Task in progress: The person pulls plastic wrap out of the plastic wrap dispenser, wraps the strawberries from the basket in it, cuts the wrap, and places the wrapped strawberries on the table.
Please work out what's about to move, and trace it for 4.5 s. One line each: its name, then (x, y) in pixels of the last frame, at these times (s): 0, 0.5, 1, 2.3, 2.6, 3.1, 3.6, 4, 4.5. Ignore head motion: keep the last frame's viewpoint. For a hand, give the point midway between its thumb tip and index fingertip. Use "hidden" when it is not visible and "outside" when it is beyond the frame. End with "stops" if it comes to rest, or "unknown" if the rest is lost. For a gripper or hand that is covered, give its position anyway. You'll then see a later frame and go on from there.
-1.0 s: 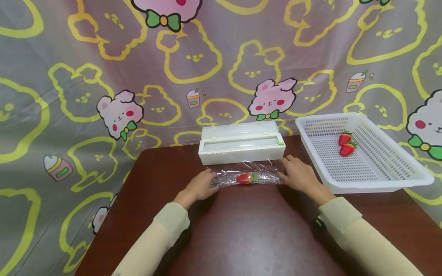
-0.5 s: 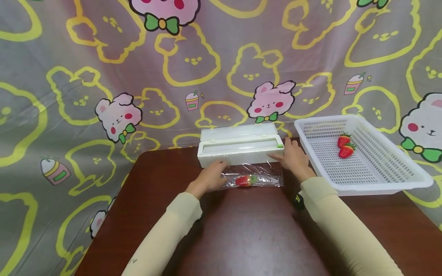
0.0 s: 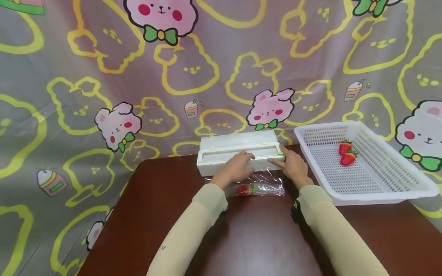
green sliding cutter of the wrap dispenser: (280, 154) (282, 154) hidden hidden (202, 161) stops
left hand: (255, 164) (278, 154) (282, 154) unknown
right hand: (274, 152) (278, 153) (279, 154) (276, 152) (276, 153) (276, 153) (283, 154) (283, 158) (285, 158)

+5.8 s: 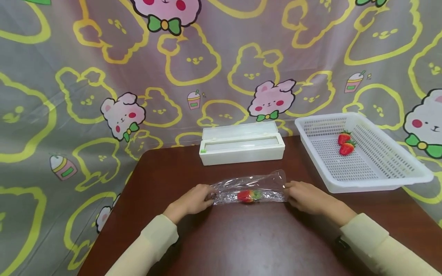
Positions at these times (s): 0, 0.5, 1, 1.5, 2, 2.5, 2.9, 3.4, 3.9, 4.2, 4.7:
strawberry in clear plastic wrap: (249, 196) (248, 196) (248, 196) (247, 193) (247, 186) (247, 186) (247, 186) (248, 187) (248, 186) (247, 183) (246, 183)
left hand: (215, 199) (216, 200) (211, 201) (211, 195) (213, 187) (215, 186) (220, 195) (216, 193) (215, 186) (216, 184) (231, 186)
right hand: (289, 202) (287, 201) (286, 199) (287, 192) (283, 179) (278, 176) (277, 187) (281, 186) (280, 184) (279, 180) (262, 183)

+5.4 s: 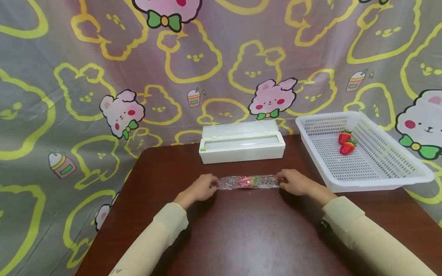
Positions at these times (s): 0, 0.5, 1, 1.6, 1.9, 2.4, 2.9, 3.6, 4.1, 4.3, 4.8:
left hand: (218, 187) (203, 189) (226, 183) (236, 183) (238, 183) (242, 176) (243, 181) stops
right hand: (278, 184) (284, 181) (250, 181) (246, 185) (247, 183) (247, 181) (246, 181) (248, 182) (249, 183) (254, 178) (251, 182)

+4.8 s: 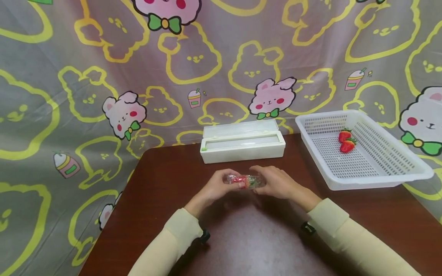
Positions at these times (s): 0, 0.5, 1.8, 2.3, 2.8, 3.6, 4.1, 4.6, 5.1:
strawberry in clear plastic wrap: (245, 182) (245, 182) (248, 185) (249, 190) (249, 191) (248, 191) (248, 190) (253, 184) (263, 179)
left hand: (243, 182) (244, 182) (246, 187) (245, 188) (245, 191) (246, 192) (246, 191) (241, 184) (234, 177)
right hand: (251, 180) (251, 179) (248, 190) (248, 192) (248, 194) (247, 194) (247, 193) (253, 187) (265, 180)

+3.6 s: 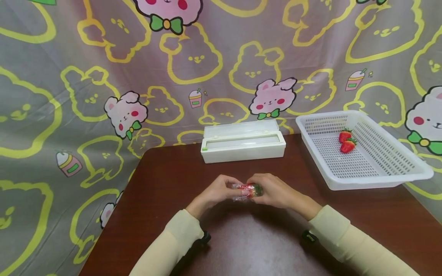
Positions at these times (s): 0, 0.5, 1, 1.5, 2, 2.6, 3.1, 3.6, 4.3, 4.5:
strawberry in clear plastic wrap: (249, 191) (249, 190) (253, 184) (263, 178) (277, 169) (289, 168) stops
left hand: (246, 191) (246, 190) (242, 184) (235, 177) (222, 160) (209, 154) (224, 152) (253, 150) (265, 147) (244, 147)
right hand: (248, 193) (248, 192) (253, 186) (265, 179) (281, 173) (295, 172) (290, 180) (298, 174) (268, 143) (259, 139)

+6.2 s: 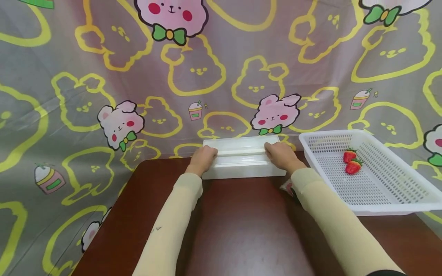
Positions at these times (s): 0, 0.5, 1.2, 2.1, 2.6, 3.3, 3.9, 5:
clear plastic wrap sheet: (241, 156) (242, 153) (242, 153) (243, 160) (248, 169) (250, 208) (250, 211) (248, 216)
left hand: (212, 157) (210, 157) (203, 157) (195, 167) (186, 182) (195, 254) (205, 269) (229, 217)
right hand: (270, 152) (276, 154) (280, 151) (293, 158) (310, 174) (306, 243) (301, 260) (264, 213)

